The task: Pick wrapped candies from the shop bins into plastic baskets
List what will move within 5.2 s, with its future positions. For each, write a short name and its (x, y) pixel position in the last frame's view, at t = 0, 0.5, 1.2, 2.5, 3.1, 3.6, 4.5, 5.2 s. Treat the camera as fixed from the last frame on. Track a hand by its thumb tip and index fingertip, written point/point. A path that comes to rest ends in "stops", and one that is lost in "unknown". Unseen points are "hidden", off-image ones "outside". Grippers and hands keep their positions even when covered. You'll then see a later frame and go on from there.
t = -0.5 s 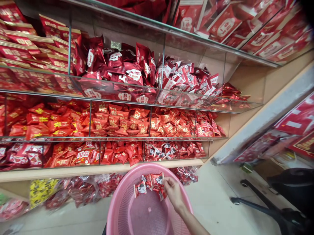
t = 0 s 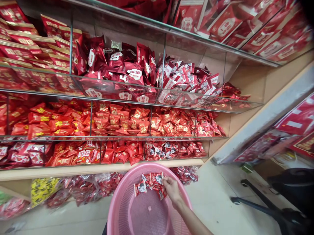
red and white wrapped candy: hidden hidden hidden (164, 160) (155, 176) (161, 201) (147, 184) (153, 178)
right hand: (163, 179)/(163, 183) (159, 178)/(159, 181) (163, 160)/(160, 157) (170, 158)/(169, 160) (163, 175)/(162, 176) (169, 194)/(166, 197) (154, 181)/(153, 188) (158, 163)/(155, 161)

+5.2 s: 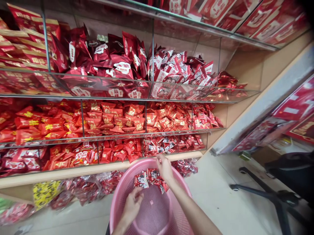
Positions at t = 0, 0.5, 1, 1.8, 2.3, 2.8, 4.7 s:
red and white wrapped candy: hidden (156, 151) (152, 177) (152, 199) (157, 193) (155, 190) hidden
left hand: (144, 194)/(144, 189) (139, 194)/(139, 189) (143, 173)/(145, 168) (147, 190)/(148, 195) (135, 192)/(136, 188) (158, 212)/(159, 219) (120, 188)/(122, 183)
right hand: (157, 159)/(154, 157) (159, 150)/(158, 152) (160, 172)/(161, 177) (158, 195)/(159, 200) (159, 188)/(164, 194) (159, 181)/(160, 183) (156, 183)/(159, 187)

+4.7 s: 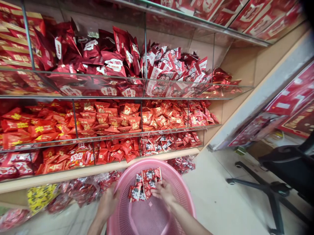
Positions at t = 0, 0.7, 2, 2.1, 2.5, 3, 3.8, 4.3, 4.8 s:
pink plastic basket: (150, 202) (150, 197) (148, 193) (150, 195) (149, 199) (148, 200) (155, 194) (156, 195) (155, 197)
red and white wrapped candy: hidden hidden (149, 143) (151, 142) (151, 156) (149, 176) hidden hidden hidden
red and white wrapped candy: hidden hidden hidden hidden hidden hidden (167, 137) (169, 137) (173, 148)
left hand: (119, 188)/(121, 183) (129, 170)/(127, 169) (128, 168)/(125, 168) (129, 168)/(125, 168) (130, 168)/(126, 170) (130, 168)/(126, 170) (133, 167)/(129, 165) stops
right hand: (154, 181)/(158, 185) (172, 166)/(171, 165) (149, 146)/(147, 148) (152, 145)/(150, 147) (158, 155)/(157, 160) (156, 179)/(150, 178) (172, 147)/(167, 142) (172, 142)/(169, 142) (177, 148)/(175, 148)

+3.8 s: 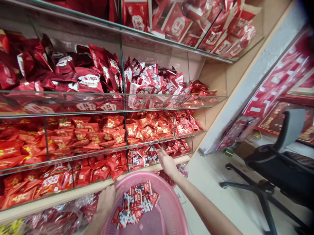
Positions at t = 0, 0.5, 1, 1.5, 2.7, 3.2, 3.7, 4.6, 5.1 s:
red and white wrapped candy: (156, 148) (159, 147) (161, 161) (143, 188) hidden hidden hidden hidden hidden
red and white wrapped candy: hidden hidden hidden hidden (154, 153) (160, 159) (137, 191) hidden hidden
right hand: (162, 158)/(156, 154) (162, 153)/(159, 152) (165, 160)/(163, 160) (147, 181)/(150, 183) (154, 146)/(155, 150) (160, 158)/(163, 162) (136, 190)/(142, 191) (144, 162)/(145, 169) (146, 164)/(147, 166)

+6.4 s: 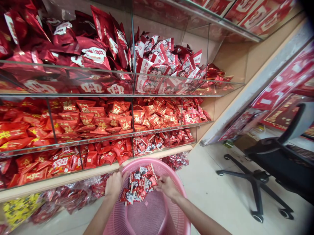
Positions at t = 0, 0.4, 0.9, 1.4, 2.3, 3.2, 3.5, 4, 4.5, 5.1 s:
red and white wrapped candy: hidden hidden hidden (159, 142) (162, 177) (157, 176) (157, 176) hidden hidden hidden
right hand: (155, 180)/(160, 183) (155, 177)/(158, 182) (158, 144)/(161, 144) (155, 144)/(162, 141) (171, 182)/(165, 177) (161, 185)/(157, 175) (157, 184)/(155, 171) (160, 165)/(159, 161) (146, 149)/(151, 144) (149, 147)/(154, 144)

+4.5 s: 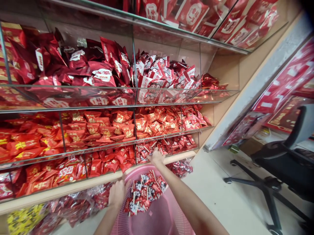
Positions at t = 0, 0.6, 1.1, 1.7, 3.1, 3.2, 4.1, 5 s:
red and white wrapped candy: (153, 151) (154, 150) (163, 178) (159, 180) hidden hidden hidden hidden
red and white wrapped candy: hidden hidden hidden hidden hidden hidden (165, 147) (136, 200)
right hand: (148, 156)/(154, 151) (151, 154)/(157, 150) (168, 184)/(164, 179) (163, 184)/(160, 180) (158, 206)/(155, 202) unknown

